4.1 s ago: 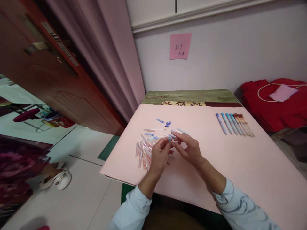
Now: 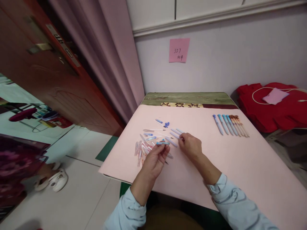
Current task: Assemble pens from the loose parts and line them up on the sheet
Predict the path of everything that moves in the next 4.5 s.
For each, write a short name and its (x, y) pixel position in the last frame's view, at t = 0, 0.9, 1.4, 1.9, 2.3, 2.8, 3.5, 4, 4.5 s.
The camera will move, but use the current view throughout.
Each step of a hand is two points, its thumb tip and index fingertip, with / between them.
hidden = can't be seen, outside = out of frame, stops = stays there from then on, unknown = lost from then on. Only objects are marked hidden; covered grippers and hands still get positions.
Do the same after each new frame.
light blue pen top section: (163, 143) (151, 140) (136, 137) (158, 144) (165, 145) (163, 148) (164, 151) (166, 154) (173, 159)
light blue pen barrel: (179, 131) (181, 133) (178, 133) (166, 134) (164, 136) (155, 141) (149, 147) (150, 154) (153, 163)
white pen refill: (165, 135) (165, 135) (165, 135) (164, 135) (163, 135) (163, 135) (167, 130) (185, 137) (169, 138)
left hand: (164, 145)/(162, 143) (150, 141)/(150, 141) (137, 139)/(136, 138) (159, 145)/(158, 141) (162, 144)/(163, 141) (160, 146)/(163, 144) (162, 149)/(164, 147) (164, 149)/(165, 147) (172, 156)/(172, 155)
right hand: (181, 139)/(181, 139) (186, 135)/(186, 134) (186, 135)/(185, 134) (174, 140)/(173, 140) (170, 143)/(168, 146) (171, 139)/(169, 139) (172, 133)/(172, 133) (179, 142)/(182, 140) (171, 140)/(171, 140)

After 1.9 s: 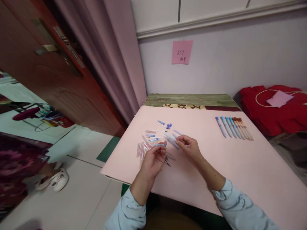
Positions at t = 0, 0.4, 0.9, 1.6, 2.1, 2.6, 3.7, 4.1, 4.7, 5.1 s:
light blue pen top section: (161, 145) (168, 147) (166, 150) (167, 153) (169, 156) (176, 161) (174, 158) (162, 145) (157, 141) (157, 140)
light blue pen barrel: (171, 136) (168, 139) (161, 144) (160, 147) (162, 151) (167, 157) (166, 154) (168, 140) (171, 144) (171, 143)
white pen refill: (166, 137) (166, 137) (166, 137) (170, 132) (189, 139) (173, 139) (167, 134) (165, 132) (163, 142) (163, 141)
left hand: (162, 146)/(161, 142) (165, 145)/(166, 143) (163, 148)/(166, 145) (164, 150)/(167, 149) (167, 151)/(168, 149) (175, 158)/(175, 157) (172, 155)/(171, 154) (161, 143)/(161, 141) (156, 139)/(158, 139) (156, 139)/(158, 139)
right hand: (177, 141)/(176, 142) (173, 145)/(171, 147) (174, 140)/(172, 141) (175, 135)/(174, 134) (183, 144)/(186, 142) (174, 142)/(174, 142) (176, 161)/(173, 158) (177, 142)/(177, 141) (181, 146)/(181, 146) (182, 146)/(181, 146)

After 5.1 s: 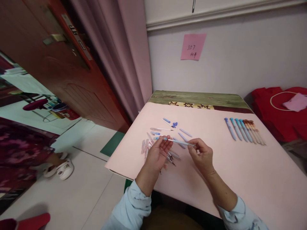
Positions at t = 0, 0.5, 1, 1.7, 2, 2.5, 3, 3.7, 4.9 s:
light blue pen top section: (164, 138) (162, 139) (163, 140) (177, 145) (177, 145) (173, 145) (166, 142) (155, 139) (159, 134)
white pen refill: (170, 140) (170, 141) (178, 133) hidden hidden hidden (178, 134) hidden (171, 137)
left hand: (162, 137)/(164, 137) (164, 138)/(165, 138) (162, 139)/(165, 137) (175, 143)/(176, 143) (176, 143)/(178, 143) (172, 143)/(175, 142) (165, 141)/(167, 138) (154, 140)/(155, 136) (161, 134)/(162, 133)
right hand: (189, 145)/(189, 145) (189, 145)/(189, 146) (191, 142)/(191, 143) (181, 149)/(179, 145) (184, 149)/(182, 147) (187, 143)/(186, 145) (188, 143)/(186, 143) (191, 142)/(190, 142) (185, 146)/(187, 146)

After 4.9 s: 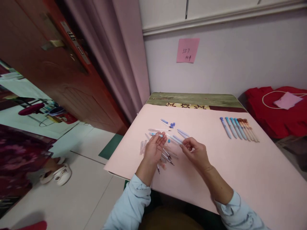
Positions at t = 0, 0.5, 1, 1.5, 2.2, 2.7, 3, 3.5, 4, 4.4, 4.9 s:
light blue pen top section: (156, 135) (158, 135) (159, 136) (159, 136) (160, 136) (158, 136) (159, 136) (162, 138) (162, 137) (162, 137) (158, 136)
light blue pen barrel: (178, 142) (176, 144) (177, 143) (178, 144) (179, 144) (178, 144) (178, 144) (177, 144) (176, 145) (175, 145) (172, 147)
left hand: (158, 134)/(160, 133) (163, 133)/(163, 133) (162, 135)/(162, 137) (164, 135)/(163, 137) (166, 135)/(164, 138) (165, 135)/(164, 137) (166, 136)/(164, 139) (168, 138)/(167, 139) (168, 138)/(167, 139) (167, 136)/(166, 139) (165, 137)/(164, 140)
right hand: (182, 145)/(184, 145) (181, 147)/(182, 146) (182, 146)/(181, 145) (182, 146)/(181, 145) (182, 147)/(181, 146) (182, 147)/(182, 146) (182, 147)/(182, 146) (183, 144)/(183, 149) (181, 144)/(178, 152) (177, 148)/(178, 150) (174, 149)/(175, 150)

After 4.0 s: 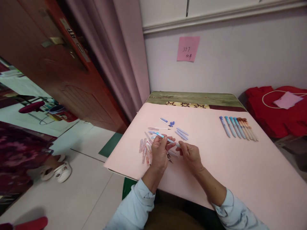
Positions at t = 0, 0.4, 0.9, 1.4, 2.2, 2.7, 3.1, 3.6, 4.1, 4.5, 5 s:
light blue pen top section: (161, 135) (162, 135) (158, 134) (160, 135) (161, 135) (166, 133) (167, 131) (167, 132) (172, 131) (170, 131) (164, 133)
left hand: (168, 136)/(166, 137) (167, 135)/(165, 137) (164, 135)/(164, 138) (166, 136)/(165, 137) (168, 137)/(166, 138) (173, 138)/(173, 141) (171, 138)/(174, 139) (173, 139)/(176, 139) (177, 138)/(179, 135) (176, 135)/(175, 128) (166, 131)/(166, 133)
right hand: (180, 143)/(177, 150) (176, 146)/(178, 148) (173, 147)/(174, 149) (176, 143)/(174, 153) (173, 148)/(171, 149) (175, 148)/(176, 147) (178, 142)/(172, 152) (177, 144)/(177, 152) (182, 140)/(180, 151) (183, 140)/(176, 148) (178, 144)/(178, 142)

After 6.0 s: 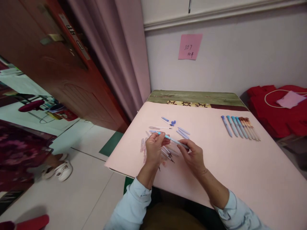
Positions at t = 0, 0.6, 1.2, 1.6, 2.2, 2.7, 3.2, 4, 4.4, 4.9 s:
light blue pen top section: (163, 135) (165, 136) (167, 137) (167, 137) (167, 138) (165, 136) (162, 137) (155, 134) (163, 134) (178, 134)
white pen refill: hidden hidden hidden hidden hidden hidden hidden (165, 140) (177, 139) hidden
left hand: (165, 132)/(166, 136) (167, 133)/(166, 137) (168, 135)/(168, 138) (169, 135)/(169, 137) (169, 135)/(169, 137) (173, 138)/(168, 136) (171, 139)/(166, 138) (164, 135)/(160, 133) (169, 134)/(164, 131) (183, 137)/(181, 131)
right hand: (180, 145)/(179, 143) (179, 147)/(178, 144) (180, 146)/(178, 146) (181, 144)/(179, 146) (181, 144)/(180, 150) (180, 146)/(180, 148) (175, 148)/(178, 148) (178, 146)/(179, 150) (185, 142)/(186, 144) (185, 136)/(179, 138)

